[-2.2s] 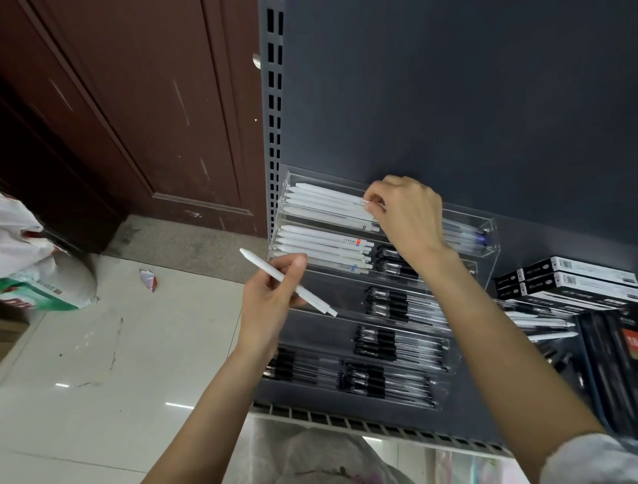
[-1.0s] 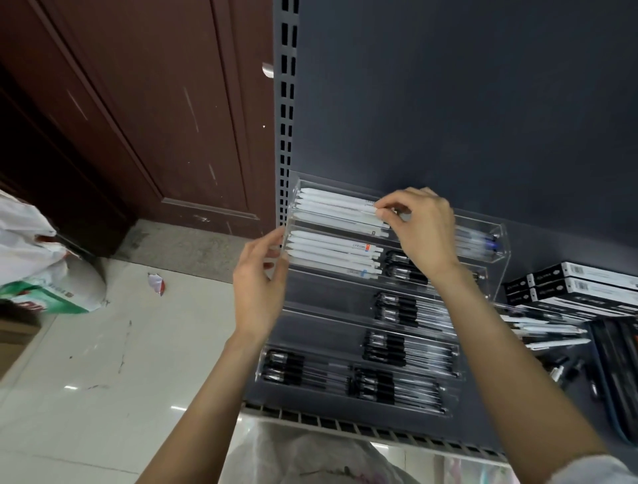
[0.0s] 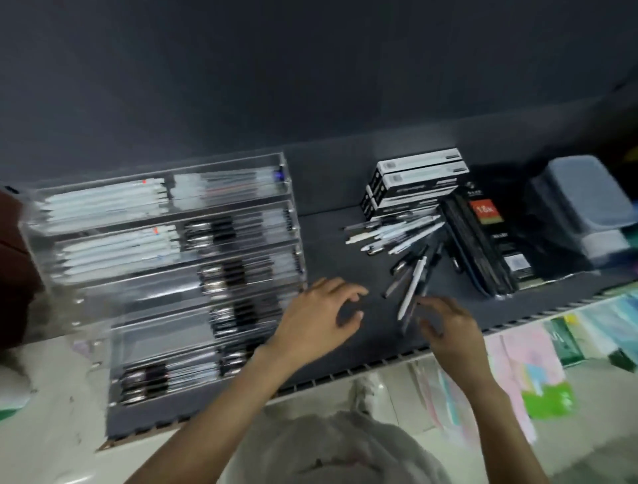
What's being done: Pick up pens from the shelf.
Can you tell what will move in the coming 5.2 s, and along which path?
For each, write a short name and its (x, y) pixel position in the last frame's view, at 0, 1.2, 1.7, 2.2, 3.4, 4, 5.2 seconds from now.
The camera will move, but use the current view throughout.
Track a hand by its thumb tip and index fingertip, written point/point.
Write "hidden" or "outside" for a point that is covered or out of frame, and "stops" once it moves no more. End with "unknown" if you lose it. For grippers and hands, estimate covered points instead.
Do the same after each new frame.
bunch of black gel pens: (414, 279) (427, 262) (450, 261) (434, 233) (369, 292) (351, 281) (377, 271)
white pen: (412, 287) hidden hidden (470, 269) (377, 312) (362, 304) (388, 303)
left hand: (363, 309)/(367, 289) (426, 278)/(412, 247) (460, 252)/(470, 256) (430, 218)/(443, 213) (388, 283)/(393, 267) (360, 264)/(366, 250) (385, 263)/(393, 253)
right hand: (422, 327)/(414, 307) (455, 302)/(442, 278) (487, 273)/(481, 255) (473, 291)/(460, 282) (384, 212)/(389, 225) (381, 293)/(378, 291) (423, 288)/(428, 284)

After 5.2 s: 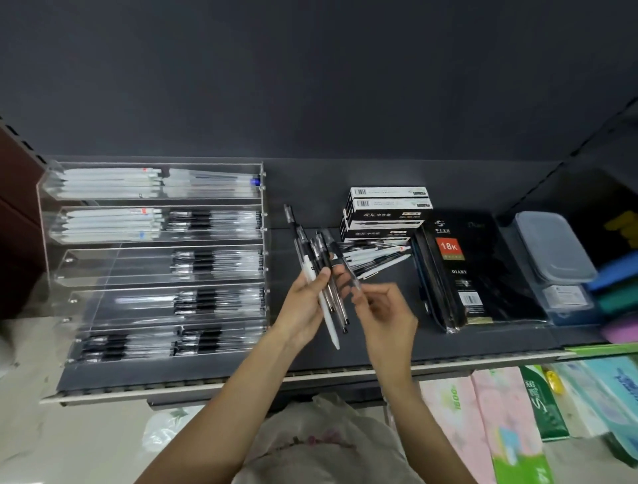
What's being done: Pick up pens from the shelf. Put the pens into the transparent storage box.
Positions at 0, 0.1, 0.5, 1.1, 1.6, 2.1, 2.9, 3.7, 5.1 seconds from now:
bunch of black gel pens: (321, 274) (325, 272) (341, 272) (368, 296) (375, 289) (369, 282) (358, 271) (301, 265) (0, 317)
white pen: (322, 302) (328, 300) (341, 302) (360, 325) (367, 318) (365, 306) (382, 201) (317, 250) (101, 216)
left hand: (329, 268)/(339, 262) (334, 266)/(344, 261) (349, 270)/(359, 269) (372, 293)/(382, 293) (382, 287)/(386, 277) (379, 275)/(388, 273) (367, 266)/(372, 260) (320, 263)/(326, 249) (19, 302)/(17, 294)
right hand: (355, 294)/(358, 290) (355, 302)/(358, 295) (360, 303)/(364, 296) (403, 209)/(396, 219) (369, 270)/(378, 272) (360, 252)/(355, 217) (411, 217)/(423, 214) (348, 281)/(338, 267) (131, 212)/(128, 208)

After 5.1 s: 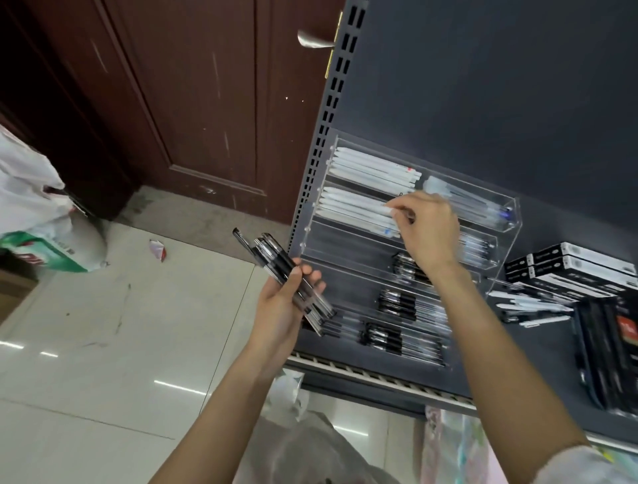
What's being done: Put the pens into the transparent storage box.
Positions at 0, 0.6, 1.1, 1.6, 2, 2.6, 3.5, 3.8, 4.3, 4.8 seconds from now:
bunch of black gel pens: (287, 277) (307, 269) (322, 275) (253, 290) (256, 303) (305, 301) (256, 316) (271, 312) (284, 302) (268, 306)
black gel pen: hidden hidden (350, 242) (333, 289) (325, 294) hidden hidden hidden hidden hidden
black gel pen: hidden hidden hidden hidden hidden hidden hidden hidden (343, 278) (328, 285)
left hand: (300, 268)/(307, 262) (317, 259)/(325, 251) (331, 263)/(343, 257) (260, 271)/(267, 278) (267, 284)/(271, 288) (311, 290)/(327, 278) (266, 302)/(273, 288) (282, 297)/(291, 277) (292, 289)/(304, 272) (270, 286)/(288, 282)
right hand: (393, 210)/(388, 204) (395, 218)/(393, 210) (362, 272)/(359, 260) (353, 299)/(345, 292) (351, 292)/(335, 288) (321, 316)/(319, 301) (351, 283)/(340, 282) (333, 293)/(325, 287) (361, 293)/(356, 284) (368, 314)/(357, 300)

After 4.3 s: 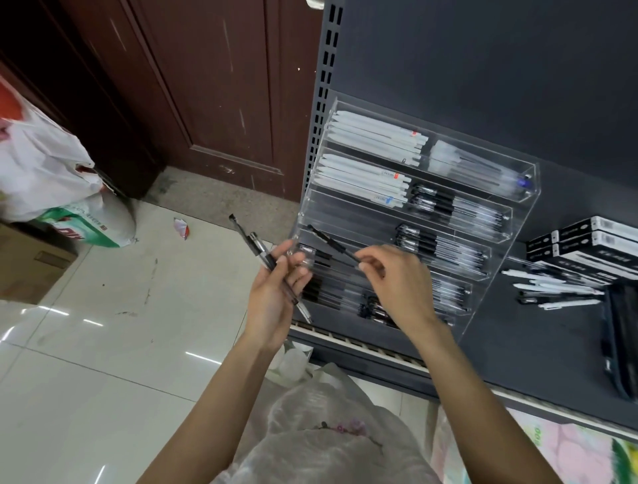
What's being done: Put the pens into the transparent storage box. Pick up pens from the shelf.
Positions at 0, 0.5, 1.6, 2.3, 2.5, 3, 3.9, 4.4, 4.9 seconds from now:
bunch of black gel pens: (274, 267) (259, 271) (254, 264) (248, 278) (267, 275) (347, 262) (331, 258) (356, 258) hidden
black gel pen: (340, 247) (328, 256) hidden hidden hidden hidden hidden hidden hidden
left hand: (286, 256)/(299, 240) (265, 253)/(282, 250) (267, 253)/(289, 252) (261, 263)/(287, 264) (286, 261)/(309, 264) (274, 244)/(274, 232) (283, 257)/(282, 248) (500, 334)/(505, 323) (552, 299)/(548, 266)
right hand: (357, 263)/(353, 254) (368, 287)/(357, 273) (362, 264)/(361, 256) (342, 260)/(338, 260) (324, 265)/(325, 263) (390, 273)/(389, 266) (381, 267)/(372, 256) (519, 394)/(527, 362) (570, 343)/(590, 327)

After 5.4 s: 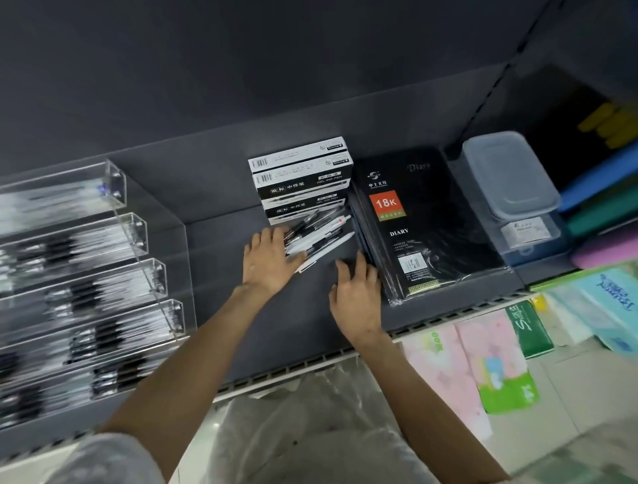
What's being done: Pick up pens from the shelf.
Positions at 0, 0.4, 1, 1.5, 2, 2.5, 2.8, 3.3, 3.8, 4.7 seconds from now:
bunch of black gel pens: (304, 224) (309, 230) (316, 232) (314, 210) (273, 255) (224, 303) (169, 327) (141, 302) (69, 323) (54, 359)
white pen: hidden hidden hidden (303, 227) (243, 326) (173, 389) (143, 391) (113, 363) (72, 362) outside
left hand: (304, 249)/(285, 227) (316, 252)/(297, 228) (318, 254)/(298, 242) (306, 236)/(299, 239) (262, 283)/(286, 273) (176, 337)/(210, 314) (128, 339)/(156, 311) (69, 324)/(95, 290) outside outside
right hand: (338, 299)/(345, 273) (330, 297)/(334, 275) (328, 290)/(329, 265) (329, 284)/(330, 258) (255, 206)/(252, 187) (162, 285)/(159, 266) (191, 224)/(193, 222) (123, 344)/(127, 337) (147, 369)/(131, 356) (2, 419)/outside

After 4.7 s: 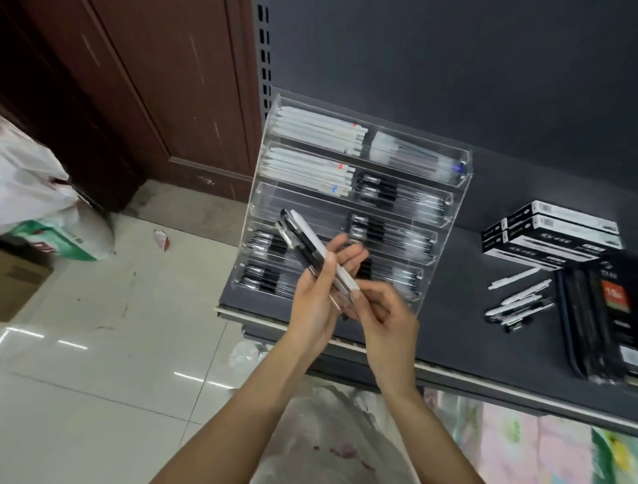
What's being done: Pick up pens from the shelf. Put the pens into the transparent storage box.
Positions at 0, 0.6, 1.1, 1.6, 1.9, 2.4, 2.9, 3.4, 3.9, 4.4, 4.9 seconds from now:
bunch of black gel pens: (307, 259) (268, 255) (235, 291) (240, 233) (228, 220) (236, 226) (256, 261) (207, 269) (236, 267) (229, 271) (240, 266)
white pen: (325, 253) (283, 256) (257, 283) (313, 167) (303, 209) (288, 220) stops
left hand: (331, 254)/(347, 241) (291, 256)/(316, 248) (263, 287)/(275, 287) (251, 225)/(264, 219) (240, 209)/(251, 206) (248, 215)/(258, 213) (274, 254)/(282, 250) (221, 257)/(226, 261) (257, 259)/(258, 263) (246, 259)/(237, 265) (257, 253)/(250, 260)
right hand: (353, 290)/(350, 283) (298, 289)/(304, 273) (283, 299)/(285, 297) (348, 188)/(347, 183) (333, 215)/(332, 216) (315, 211)/(305, 213) (304, 266)/(298, 256) (308, 257)/(304, 253) (267, 279)/(262, 270) (324, 261)/(314, 257) (292, 258)/(293, 252)

